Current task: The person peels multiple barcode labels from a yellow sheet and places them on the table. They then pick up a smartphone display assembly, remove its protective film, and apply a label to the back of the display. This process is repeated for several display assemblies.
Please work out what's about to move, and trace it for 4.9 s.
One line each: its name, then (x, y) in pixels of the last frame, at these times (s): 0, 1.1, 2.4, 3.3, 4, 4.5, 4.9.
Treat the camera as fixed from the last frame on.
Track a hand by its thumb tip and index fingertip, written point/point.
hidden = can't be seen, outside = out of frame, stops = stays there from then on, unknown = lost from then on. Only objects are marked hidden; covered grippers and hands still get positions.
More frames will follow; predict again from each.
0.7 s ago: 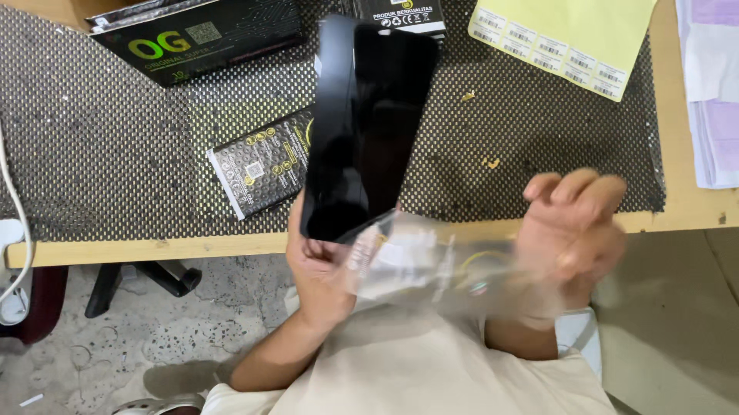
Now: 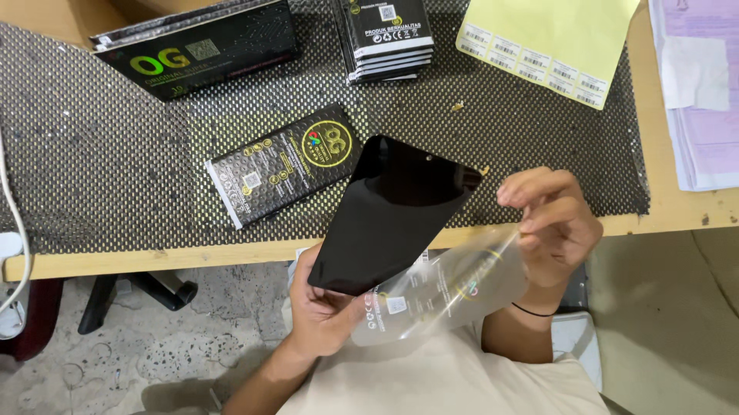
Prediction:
smartphone display assembly: (390, 214) (348, 161) (418, 220) (381, 163) (421, 182) (454, 192) (444, 199)
clear printed protective film: (439, 286) (408, 264) (418, 207) (381, 163) (421, 182) (454, 192) (444, 199)
left hand: (371, 303)/(338, 250) (350, 265)/(310, 221) (348, 198)/(381, 193) (309, 214)/(335, 190) (364, 250)/(386, 209) (378, 262)/(394, 223) (415, 263)/(421, 230)
right hand: (529, 241)/(522, 234) (494, 224)/(490, 222) (530, 176)/(523, 186) (548, 167)/(539, 174) (447, 173)/(441, 169) (496, 196)/(470, 160) (457, 207)/(450, 179)

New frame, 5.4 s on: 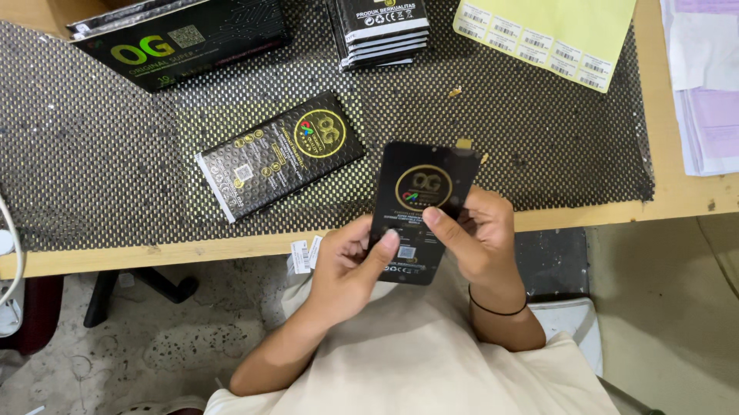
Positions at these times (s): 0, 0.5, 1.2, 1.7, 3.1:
smartphone display assembly: (420, 213) (428, 201) (311, 158) (379, 190) (438, 197)
small white barcode label: hidden hidden (422, 246) (490, 235) (446, 193)
left hand: (398, 241)/(411, 236) (400, 254)/(379, 198) (339, 254)/(327, 191) (391, 284)/(392, 232) (344, 241)/(347, 185)
right hand: (428, 219)/(423, 201) (440, 209)/(440, 184) (421, 289)/(425, 254) (467, 246)/(508, 264) (463, 201)/(488, 130)

